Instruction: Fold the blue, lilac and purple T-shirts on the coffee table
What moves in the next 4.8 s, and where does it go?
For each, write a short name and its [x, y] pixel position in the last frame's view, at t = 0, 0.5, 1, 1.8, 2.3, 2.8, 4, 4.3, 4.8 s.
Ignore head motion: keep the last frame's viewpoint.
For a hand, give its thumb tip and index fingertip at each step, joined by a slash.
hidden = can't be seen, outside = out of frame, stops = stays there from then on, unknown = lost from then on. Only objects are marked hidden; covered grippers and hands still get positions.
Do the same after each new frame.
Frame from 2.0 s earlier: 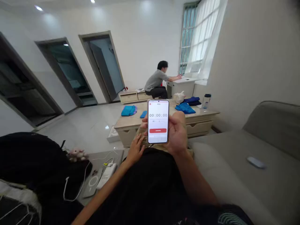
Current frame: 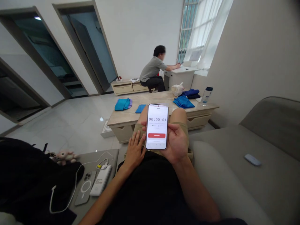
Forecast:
pink smartphone: [157, 127] [154, 114] [148, 111] [149, 108] [203, 120] [210, 130] [118, 119] stops
left hand: [144, 147]/[145, 135] [143, 132]/[143, 121] [140, 135]/[139, 122] [137, 132]/[136, 121] unknown
right hand: [166, 124]/[148, 116] [159, 113]/[151, 112] [152, 109]/[145, 109] [154, 106]/[145, 106] [202, 116]/[203, 121] [205, 127]/[213, 130] [122, 115]/[123, 114] [148, 108]/[152, 108] [148, 110]/[150, 110]

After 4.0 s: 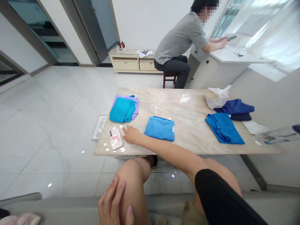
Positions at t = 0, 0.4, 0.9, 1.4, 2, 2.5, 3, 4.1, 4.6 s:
blue T-shirt with white marks: [160, 129] [160, 129] [160, 125] [202, 129] [228, 126] stops
left hand: [125, 202]/[123, 184] [147, 156]/[146, 152] [162, 135]/[158, 132] [179, 129]/[173, 126] [177, 130]/[171, 127] [177, 131]/[172, 129] unknown
right hand: [123, 136]/[124, 131] [168, 128]/[172, 124] [166, 128]/[168, 126] [203, 123]/[205, 123] [243, 137]/[243, 136] [218, 128]/[223, 124] [171, 128]/[171, 123] [171, 137]/[167, 134] [171, 134]/[167, 129]

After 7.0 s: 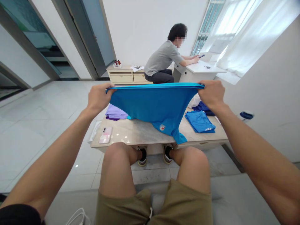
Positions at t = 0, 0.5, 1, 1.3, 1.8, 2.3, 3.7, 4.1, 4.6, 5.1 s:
turquoise printed T-shirt: [155, 106] [162, 139] [159, 112] [158, 124] [156, 126] [161, 128] [155, 133] [154, 128] [157, 125] [152, 124]
left hand: [114, 89]/[114, 88] [144, 137]/[139, 142] [171, 132]/[169, 132] [156, 143]/[155, 142] [141, 137]/[138, 131] [148, 140]/[145, 137] [137, 133]/[135, 132] [141, 125]/[138, 120] [144, 107]/[141, 103] [142, 130]/[140, 124]
right hand: [199, 87]/[195, 88] [222, 94]/[211, 93] [135, 92]/[132, 86] [159, 130]/[161, 125] [161, 136]/[160, 128] [171, 132]/[172, 131] [175, 132]/[176, 130] [170, 125]/[174, 121] [167, 106]/[170, 103] [168, 131]/[169, 125]

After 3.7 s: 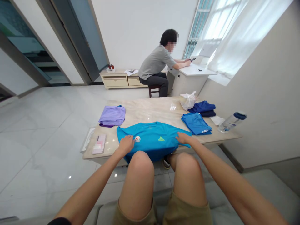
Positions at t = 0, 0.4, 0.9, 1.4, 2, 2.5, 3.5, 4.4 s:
turquoise printed T-shirt: [152, 139] [151, 133] [154, 130] [149, 129] [149, 129] [148, 129] [151, 131] [152, 133]
left hand: [133, 140]/[132, 139] [137, 131]/[134, 126] [140, 112]/[137, 108] [138, 136]/[136, 130] [130, 138]/[132, 133] stops
right hand: [173, 136]/[173, 133] [167, 129]/[171, 125] [163, 110]/[165, 106] [165, 136]/[166, 129] [179, 121]/[184, 123] [177, 116]/[178, 116] [166, 121]/[167, 117] [178, 128]/[177, 124]

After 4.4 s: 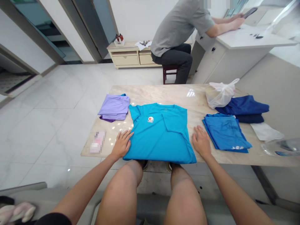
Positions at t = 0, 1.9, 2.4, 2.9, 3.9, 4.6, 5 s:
turquoise printed T-shirt: [158, 134] [157, 134] [163, 136] [160, 136] [158, 121] [157, 139] [157, 135]
left hand: [130, 140]/[134, 133] [132, 111]/[131, 113] [154, 116]/[154, 112] [152, 133]/[152, 125] [138, 88]/[135, 87] [128, 134]/[131, 132] [165, 146]/[169, 147]
right hand: [194, 134]/[193, 127] [193, 138]/[194, 129] [194, 137]/[195, 130] [194, 137]/[195, 130] [176, 83]/[179, 83] [200, 135]/[196, 133] [188, 139]/[186, 136]

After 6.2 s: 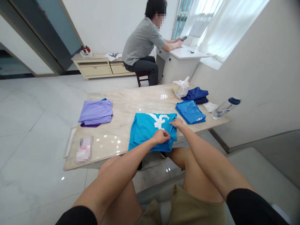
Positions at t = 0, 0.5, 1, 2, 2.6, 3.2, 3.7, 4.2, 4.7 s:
turquoise printed T-shirt: [151, 131] [146, 133] [147, 132] [144, 115] [147, 128] [170, 131] [220, 145] [188, 110] [188, 110]
left hand: [170, 138]/[170, 139] [133, 137]/[131, 138] [140, 129]/[135, 132] [131, 111]/[128, 114] [134, 124]/[132, 123] [149, 115]/[148, 115] [149, 119]/[148, 119] [135, 121]/[135, 122] [136, 127]/[136, 127]
right hand: [171, 123]/[172, 122] [144, 118]/[144, 116] [155, 130]/[159, 128] [155, 105]/[159, 107] [154, 125]/[159, 123] [173, 121]/[176, 120] [223, 131]/[224, 131] [201, 120]/[204, 119] [183, 106]/[183, 104]

